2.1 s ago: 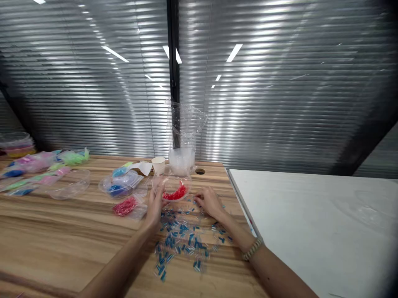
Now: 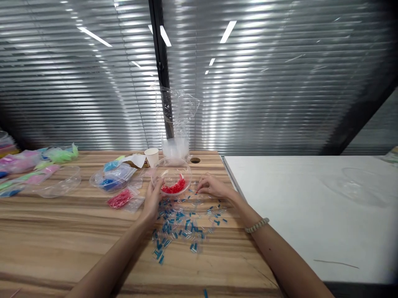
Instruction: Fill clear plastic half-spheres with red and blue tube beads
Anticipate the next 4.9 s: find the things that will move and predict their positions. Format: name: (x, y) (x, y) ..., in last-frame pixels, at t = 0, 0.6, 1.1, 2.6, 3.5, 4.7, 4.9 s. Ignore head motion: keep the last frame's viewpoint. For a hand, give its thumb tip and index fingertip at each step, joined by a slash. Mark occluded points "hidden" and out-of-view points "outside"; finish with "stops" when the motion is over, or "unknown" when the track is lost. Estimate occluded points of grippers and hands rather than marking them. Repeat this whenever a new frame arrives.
left hand: (162, 178)/(161, 175) (164, 179)/(163, 176) (166, 179)/(164, 175) (166, 179)/(163, 174) (170, 181)/(167, 176) (171, 182)/(169, 176) (172, 183)/(171, 177)
right hand: (197, 192)/(196, 193) (201, 173)/(199, 177) (200, 175)/(198, 176) (200, 188)/(199, 191) (201, 173)/(196, 174) (198, 177)/(194, 178) (197, 177)/(194, 179)

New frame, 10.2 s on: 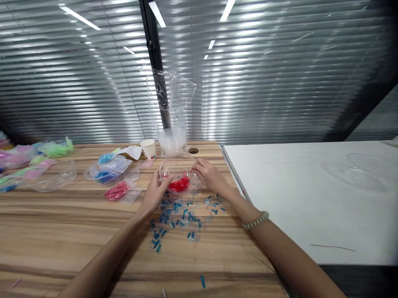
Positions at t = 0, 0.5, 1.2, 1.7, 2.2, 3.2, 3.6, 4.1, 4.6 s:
left hand: (172, 175)/(166, 165) (172, 175)/(166, 165) (172, 175)/(166, 164) (170, 174)/(166, 165) (165, 171)/(163, 164) (164, 170)/(163, 163) (166, 171)/(166, 166) (168, 173)/(166, 166) (169, 174)/(166, 166)

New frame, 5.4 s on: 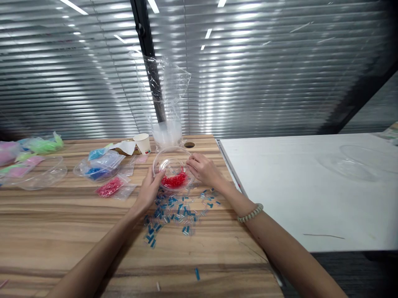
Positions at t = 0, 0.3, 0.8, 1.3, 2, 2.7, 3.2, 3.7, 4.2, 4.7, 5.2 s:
clear plastic half-sphere with red beads: (173, 169) (173, 169) (173, 169) (173, 169) (172, 169) (173, 169) (177, 172) (182, 176) stops
left hand: (164, 170)/(161, 160) (164, 170)/(161, 161) (165, 170)/(161, 160) (166, 170)/(161, 159) (163, 168)/(160, 157) (157, 168)/(158, 157) (162, 171)/(162, 161) (167, 173)/(166, 163) (168, 174)/(167, 163) stops
right hand: (189, 165)/(188, 168) (189, 165)/(188, 168) (189, 165)/(187, 168) (189, 167)/(187, 169) (188, 166)/(186, 168) (187, 171)/(180, 170) (178, 179)/(181, 176) (180, 182)/(181, 182) stops

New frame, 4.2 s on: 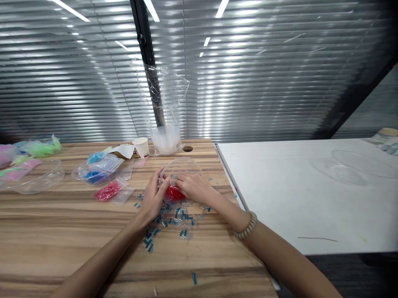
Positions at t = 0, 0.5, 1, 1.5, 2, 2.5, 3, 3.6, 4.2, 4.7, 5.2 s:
right hand: (180, 186)/(179, 186) (179, 184)/(177, 184) (179, 185)/(178, 185) (178, 187)/(177, 186) (178, 187)/(178, 186) (178, 185)/(178, 185) (176, 182)/(175, 181) (180, 175)/(174, 174) stops

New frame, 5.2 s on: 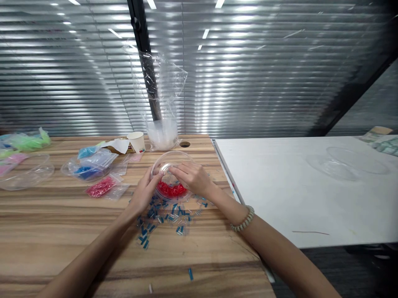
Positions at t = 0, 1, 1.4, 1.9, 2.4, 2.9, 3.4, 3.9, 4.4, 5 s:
left hand: (163, 172)/(165, 164) (163, 172)/(165, 166) (164, 172)/(165, 166) (169, 177)/(167, 165) stops
right hand: (176, 173)/(169, 172) (174, 174)/(171, 174) (173, 173)/(171, 174) (174, 176)/(171, 176) (174, 176)/(171, 176) (173, 176)/(168, 175) (174, 176)/(171, 176) (175, 176)/(170, 176) (175, 176)/(175, 178) (175, 177)/(175, 179)

